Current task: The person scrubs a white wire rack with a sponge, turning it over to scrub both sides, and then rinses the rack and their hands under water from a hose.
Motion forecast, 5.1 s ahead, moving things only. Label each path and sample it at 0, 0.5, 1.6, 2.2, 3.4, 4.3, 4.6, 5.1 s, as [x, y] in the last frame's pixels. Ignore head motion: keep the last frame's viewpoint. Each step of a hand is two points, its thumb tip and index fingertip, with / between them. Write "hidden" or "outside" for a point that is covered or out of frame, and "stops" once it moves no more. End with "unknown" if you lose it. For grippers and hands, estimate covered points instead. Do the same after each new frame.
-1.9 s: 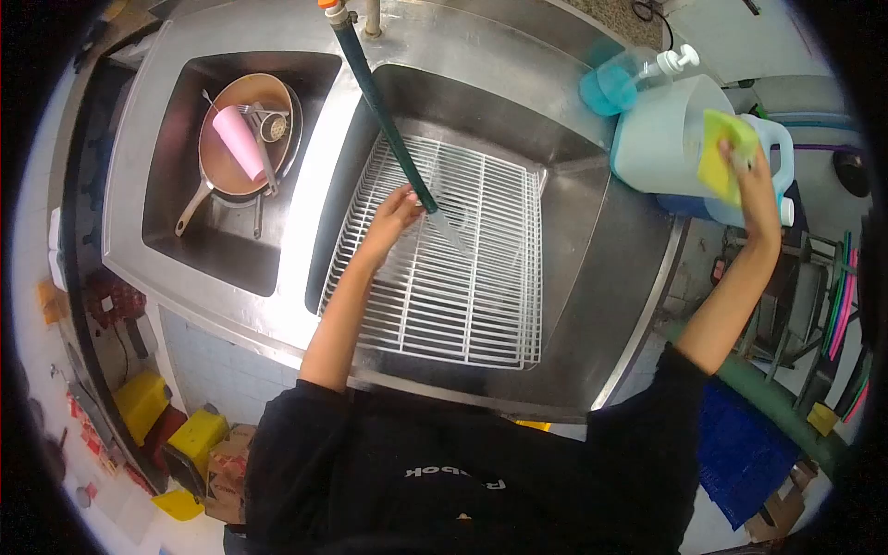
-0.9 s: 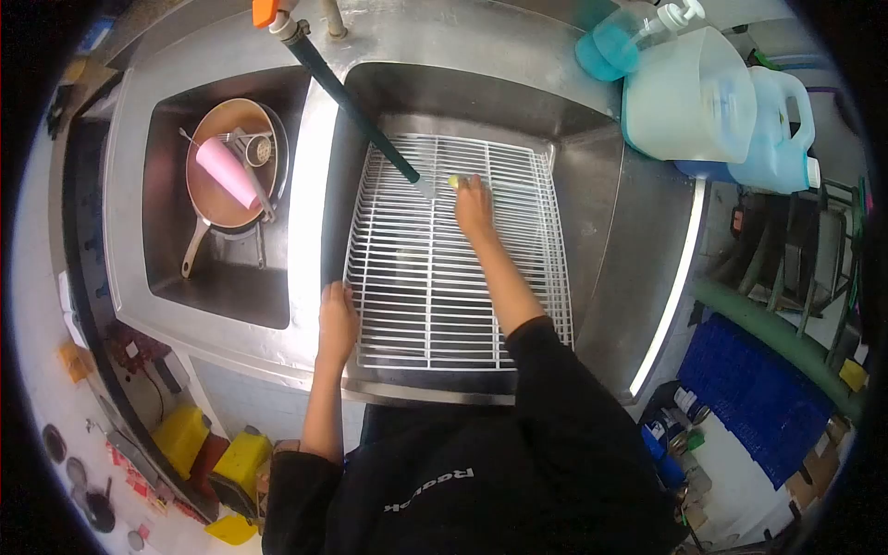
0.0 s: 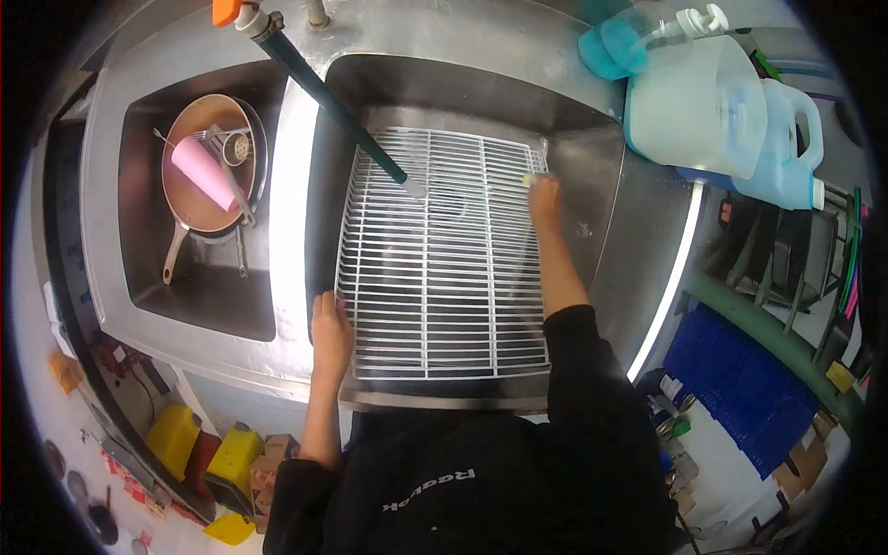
yellow-green sponge: [531, 180] [513, 178] [388, 249] [397, 186] [472, 259] [413, 311] [464, 248] [628, 218]
left hand: [338, 302]/[338, 298] [339, 301]/[339, 298] [341, 303]/[332, 304] [338, 298]/[330, 299] [333, 286]/[342, 290] [347, 295]/[340, 268] stops
right hand: [534, 180]/[532, 184] [516, 182]/[512, 178] [402, 250]/[389, 241] [399, 198]/[406, 181] [475, 266]/[472, 258] [424, 320]/[420, 312] [459, 252]/[461, 244] [640, 233]/[648, 208]

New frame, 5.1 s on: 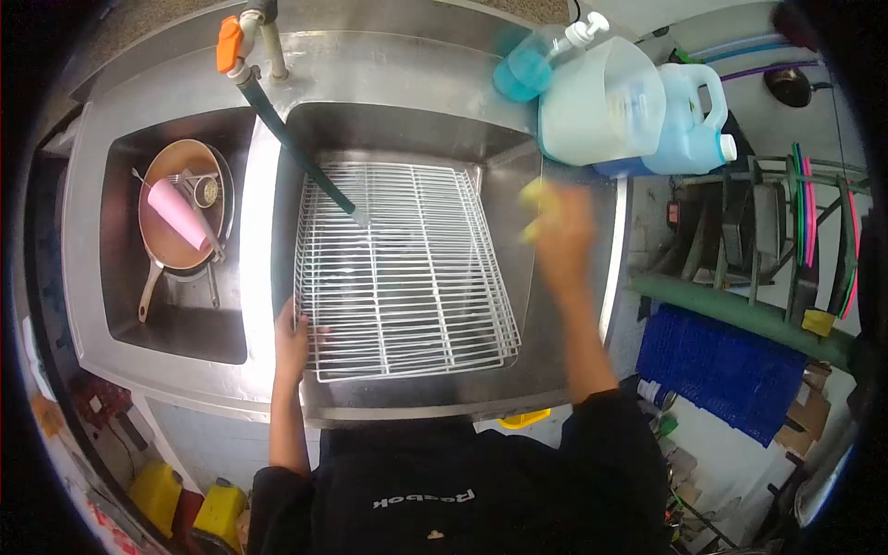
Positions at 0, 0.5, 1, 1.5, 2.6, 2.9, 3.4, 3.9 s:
yellow-green sponge: [536, 205] [579, 164] [621, 124] hidden [596, 124] [641, 113] [423, 230] [355, 234]
white wire rack: [400, 266] [384, 259] [385, 257] [384, 256] [381, 262] [388, 267] [383, 264] [391, 257]
right hand: [549, 216]/[551, 193] [573, 90]/[571, 90] [622, 101]/[628, 94] [575, 94]/[577, 103] [600, 99]/[593, 75] [657, 109]/[648, 70] [421, 224]/[431, 205] [368, 233]/[355, 216]

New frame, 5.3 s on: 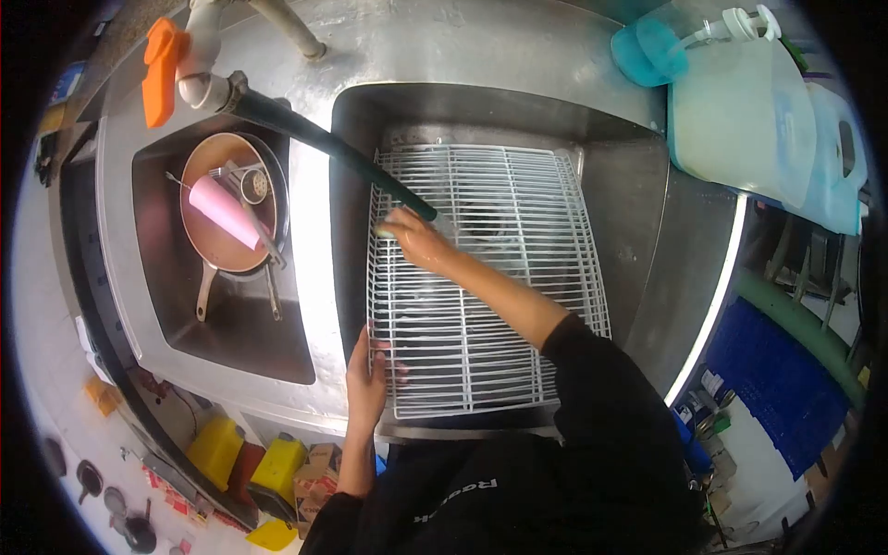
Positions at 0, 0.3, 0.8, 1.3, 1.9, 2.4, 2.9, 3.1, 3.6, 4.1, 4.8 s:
yellow-green sponge: [387, 228] [391, 223] [383, 235] [461, 368] [528, 363] [566, 172] [591, 282] [599, 368] [424, 376] [430, 363] [424, 398]
white wire rack: [486, 275] [484, 274] [482, 288] [487, 296] [494, 297] [487, 288] [489, 297] [492, 304] [498, 303] [501, 308] [492, 306]
left hand: [382, 354]/[371, 326] [377, 346]/[373, 322] [357, 345]/[374, 326] [374, 345]/[376, 323] [388, 348]/[372, 318] [398, 351]/[370, 317] [382, 350]/[371, 324] [381, 350]/[371, 323] [384, 348]/[372, 318] [363, 340]/[387, 332] [378, 348]/[380, 322]
right hand: [399, 238]/[382, 230] [407, 246]/[386, 227] [398, 240]/[395, 234] [464, 375]/[459, 367] [545, 368]/[528, 349] [572, 171]/[570, 161] [585, 297]/[592, 286] [596, 385]/[598, 375] [438, 384]/[430, 372] [426, 379]/[422, 370] [446, 409]/[426, 402]

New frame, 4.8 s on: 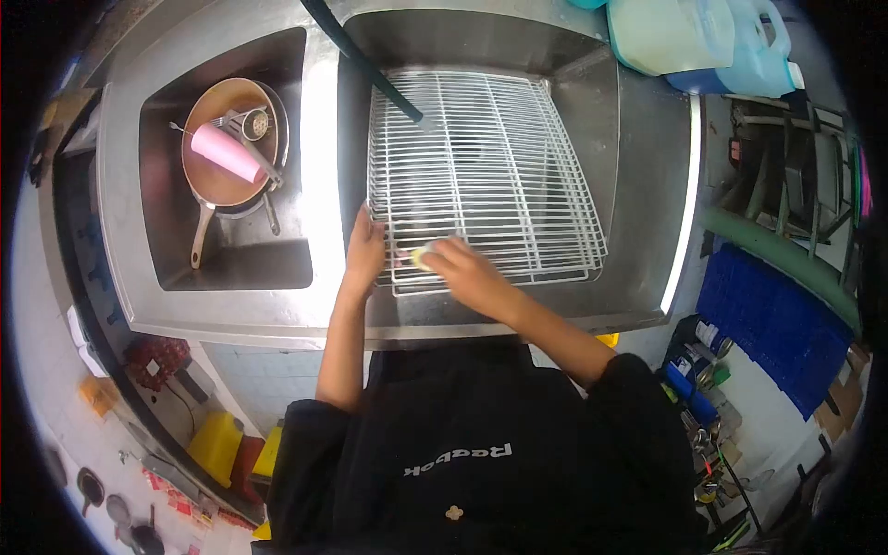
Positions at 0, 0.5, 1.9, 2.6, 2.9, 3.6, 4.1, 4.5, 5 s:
yellow-green sponge: [423, 258] [524, 208] [823, 246] [737, 349] [663, 375] [613, 345] [616, 261] [436, 159] [417, 180]
white wire rack: [480, 175] [500, 171] [663, 145] [642, 309] [564, 336] [536, 281] [533, 228] [501, 193] [500, 190]
left hand: [377, 222]/[378, 202] [351, 221]/[377, 217] [544, 249]/[555, 256] [495, 326]/[516, 306] [414, 322]/[440, 310] [440, 289]/[458, 278] [457, 266]/[473, 250] [473, 277]/[485, 252] [474, 273]/[485, 245]
right hand: [447, 271]/[426, 260] [541, 230]/[524, 223] [829, 277]/[838, 217] [742, 367]/[762, 323] [676, 385]/[688, 357] [629, 342]/[632, 326] [611, 279]/[608, 243] [431, 181]/[429, 181] [432, 185]/[425, 179]

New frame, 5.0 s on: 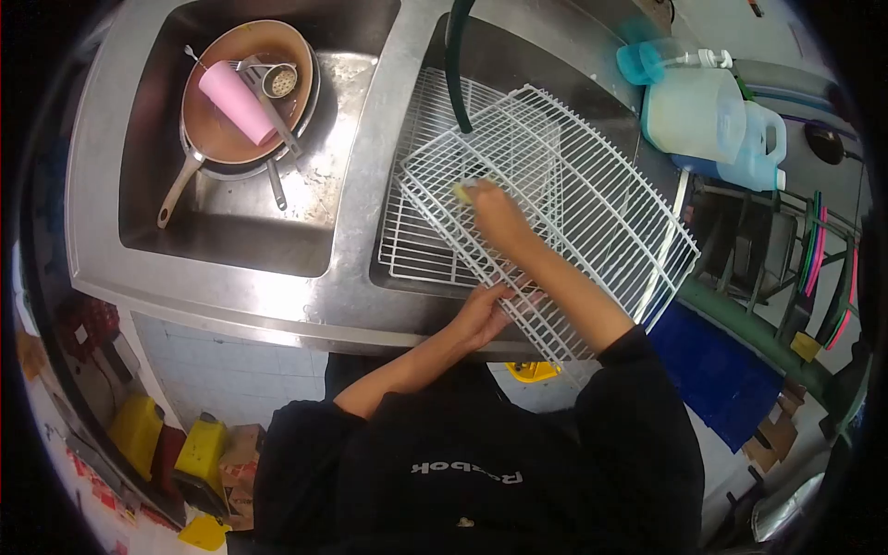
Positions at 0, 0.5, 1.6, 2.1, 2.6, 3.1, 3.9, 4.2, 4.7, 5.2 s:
yellow-green sponge: [468, 191] [490, 171] [507, 191] [491, 167] [492, 171] [466, 187] [468, 187] [505, 112] [517, 105] [512, 82]
right hand: [482, 200]/[474, 193] [499, 183]/[494, 176] [476, 188]/[475, 192] [481, 186]/[480, 185] [491, 177]/[491, 173] [459, 200]/[448, 191] [461, 208]/[445, 201] [514, 123]/[498, 109] [500, 114]/[493, 111] [522, 99]/[509, 85]

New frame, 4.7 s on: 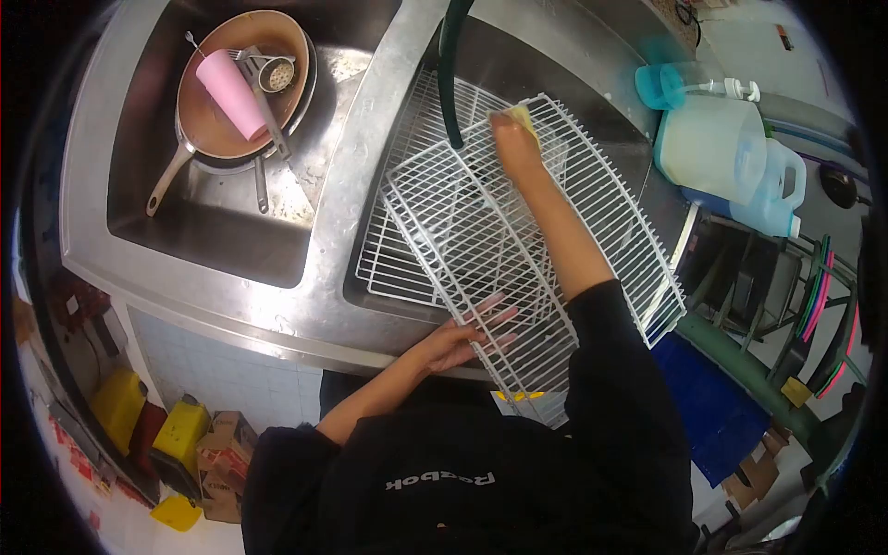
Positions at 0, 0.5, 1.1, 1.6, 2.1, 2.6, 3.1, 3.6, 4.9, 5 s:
yellow-green sponge: [520, 121] [517, 95] [530, 131] [518, 109] [512, 99] [526, 102] [528, 110] [519, 119] [513, 93] [503, 121]
white wire rack: [533, 247] [537, 242] [538, 242] [540, 242] [542, 243] [541, 240] [532, 240] [529, 239] [510, 228] [509, 225]
right hand: [500, 129]/[494, 125] [526, 115]/[513, 98] [526, 142]/[515, 130] [513, 122]/[504, 115] [503, 116]/[495, 110] [521, 116]/[507, 98] [511, 119]/[500, 109] [497, 125]/[487, 118] [527, 102]/[513, 87] [498, 134]/[488, 119]

